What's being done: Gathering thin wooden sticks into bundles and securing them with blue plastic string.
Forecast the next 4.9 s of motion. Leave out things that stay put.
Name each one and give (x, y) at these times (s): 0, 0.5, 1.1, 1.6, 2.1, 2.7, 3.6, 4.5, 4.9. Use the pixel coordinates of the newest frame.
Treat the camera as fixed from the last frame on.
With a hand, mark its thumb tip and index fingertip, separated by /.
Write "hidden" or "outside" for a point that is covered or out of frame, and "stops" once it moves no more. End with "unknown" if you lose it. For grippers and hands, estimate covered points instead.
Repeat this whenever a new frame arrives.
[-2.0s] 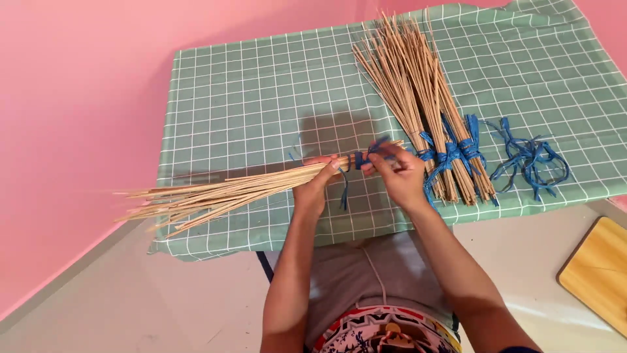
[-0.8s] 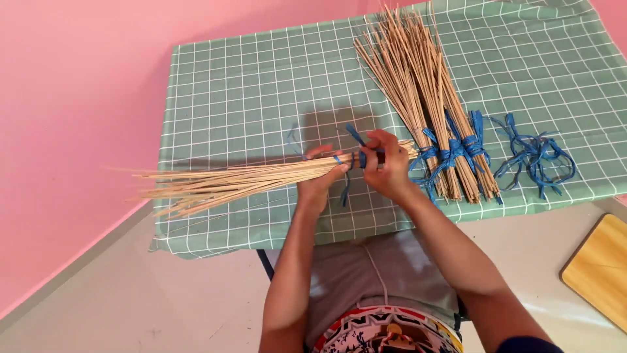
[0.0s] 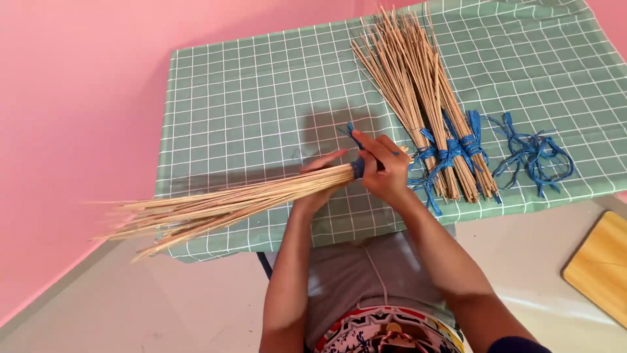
bundle of thin wooden sticks: (263, 194) (259, 187) (255, 181) (268, 173) (271, 174) (267, 173) (270, 179) (263, 185) (263, 183)
blue plastic string: (358, 167) (359, 167) (361, 166) (358, 162) (346, 161) (347, 162) (334, 157) stops
left hand: (352, 181)/(345, 147) (328, 168)/(323, 167) (352, 186)/(340, 166) (351, 158)/(346, 156) (339, 155)/(335, 156) (341, 160)/(337, 154) (331, 162)/(324, 161) (334, 156)/(327, 157) (336, 157)/(331, 152)
right hand: (364, 145)/(351, 138) (362, 146)/(361, 126) (364, 145)/(363, 124) (364, 151)/(399, 117) (352, 150)/(384, 135) (351, 155)/(356, 149) (335, 162)/(336, 161) (343, 159)/(346, 151) (339, 157)/(336, 156)

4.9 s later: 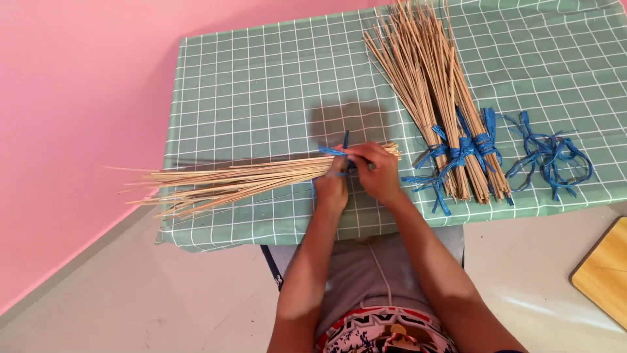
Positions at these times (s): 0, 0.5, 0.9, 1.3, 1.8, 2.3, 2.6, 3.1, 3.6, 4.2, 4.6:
bundle of thin wooden sticks: (269, 176) (267, 175) (266, 177) (266, 175) (267, 176) (265, 182) (266, 180) (268, 179) (276, 176) (273, 139) (301, 98)
blue plastic string: (345, 155) (349, 158) (346, 158) (345, 158) (345, 157) (344, 155) (347, 154) (355, 160) (356, 161) (356, 162) (365, 157)
left hand: (344, 153)/(339, 147) (347, 155)/(346, 153) (343, 147)/(341, 154) (341, 147)/(337, 154) (341, 148)/(337, 156) (344, 148)/(342, 156) (348, 151)/(344, 158) (348, 152)/(341, 161) (344, 145)/(335, 153) (349, 138)/(336, 139) (360, 122)/(353, 127)
right hand: (347, 153)/(345, 152) (353, 154)/(354, 140) (353, 158)/(350, 154) (349, 158)/(348, 157) (349, 157)/(351, 150) (350, 151)/(348, 145) (354, 159)/(349, 141) (363, 158)/(360, 153) (369, 156)/(374, 160) (376, 168)/(379, 176) (389, 198)/(384, 158)

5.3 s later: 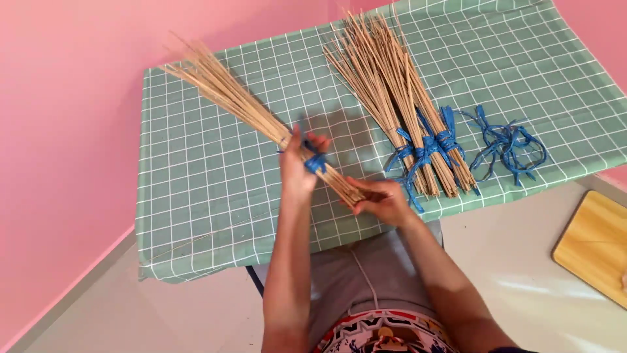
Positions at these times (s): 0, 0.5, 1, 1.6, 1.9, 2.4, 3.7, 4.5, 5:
bundle of thin wooden sticks: (266, 125) (244, 126) (240, 131) (282, 115) (322, 117) (378, 116) (372, 124) stops
bundle of thin wooden sticks: (406, 110) (406, 110) (406, 110) (406, 110) (406, 110) (406, 110) (349, 81) (230, 178) (228, 174)
blue plastic string: (315, 163) (310, 175) (309, 180) (347, 187) (373, 174) (403, 159) hidden hidden (401, 164)
blue plastic string: (420, 155) (420, 155) (420, 155) (420, 155) (420, 155) (420, 155) (390, 127) (374, 187) (456, 168)
left hand: (292, 125)/(303, 138) (277, 130)/(286, 152) (279, 138)/(284, 161) (327, 147)/(334, 157) (322, 144)/(307, 131) (292, 157)/(294, 151) (320, 149)/(320, 141) (270, 154)/(281, 174) (235, 150)/(246, 169)
right hand: (351, 217)/(346, 181) (349, 210)/(344, 181) (351, 207)/(348, 191) (338, 205)/(351, 168) (370, 187)/(364, 163) (399, 176)/(395, 153) (375, 146)/(391, 146) (356, 184)/(356, 174) (464, 152)/(468, 151)

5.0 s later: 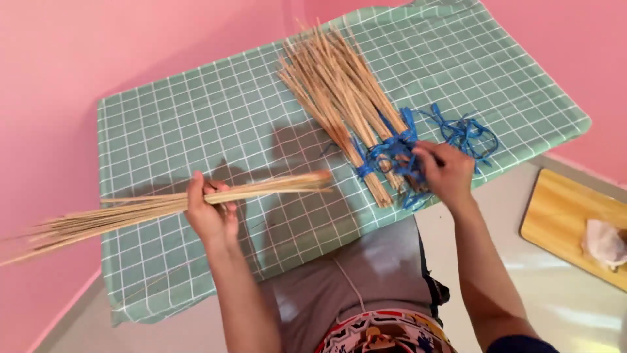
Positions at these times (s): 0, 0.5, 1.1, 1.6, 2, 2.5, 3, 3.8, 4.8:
bundle of thin wooden sticks: (335, 132) (335, 132) (335, 132) (335, 132) (330, 135) (337, 137) (267, 139) (126, 220) (205, 203)
bundle of thin wooden sticks: (181, 203) (220, 202) (203, 191) (211, 172) stops
blue plastic string: (364, 169) (364, 169) (364, 169) (364, 169) (367, 164) (379, 173) (343, 186) (348, 168) hidden
blue plastic string: (409, 167) (454, 101) (433, 111) stops
left hand: (189, 176)/(205, 194) (228, 180)/(246, 193) (228, 163)/(235, 176) (228, 188)/(233, 189) (229, 177)/(242, 181) (274, 183)/(281, 195) (286, 163)/(281, 149) (130, 191)/(144, 214) (191, 187)/(220, 188)
right hand: (414, 151)/(417, 150) (440, 100)/(446, 91) (345, 168)/(357, 148) (349, 167)/(362, 159) (357, 164)/(368, 157) (377, 167)/(385, 170) (337, 185)/(343, 174) (351, 171)/(351, 164) (389, 140)/(394, 133)

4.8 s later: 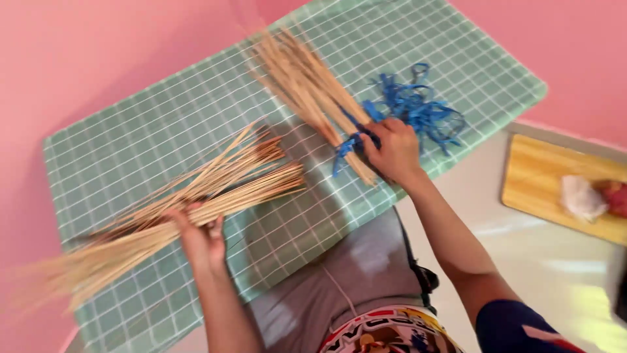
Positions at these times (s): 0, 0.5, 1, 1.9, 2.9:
bundle of thin wooden sticks: (176, 227) (184, 215) (181, 208) stops
bundle of thin wooden sticks: (313, 113) (311, 119) (309, 117) (182, 191) (179, 244)
left hand: (163, 212)/(195, 207) (193, 201)/(202, 204) (202, 217)/(197, 209) (226, 201)/(228, 178) (216, 215)/(224, 212)
right hand: (360, 136)/(364, 129) (327, 152)/(338, 136) (330, 143)/(341, 142) (266, 196)/(263, 191) (254, 210)/(246, 200)

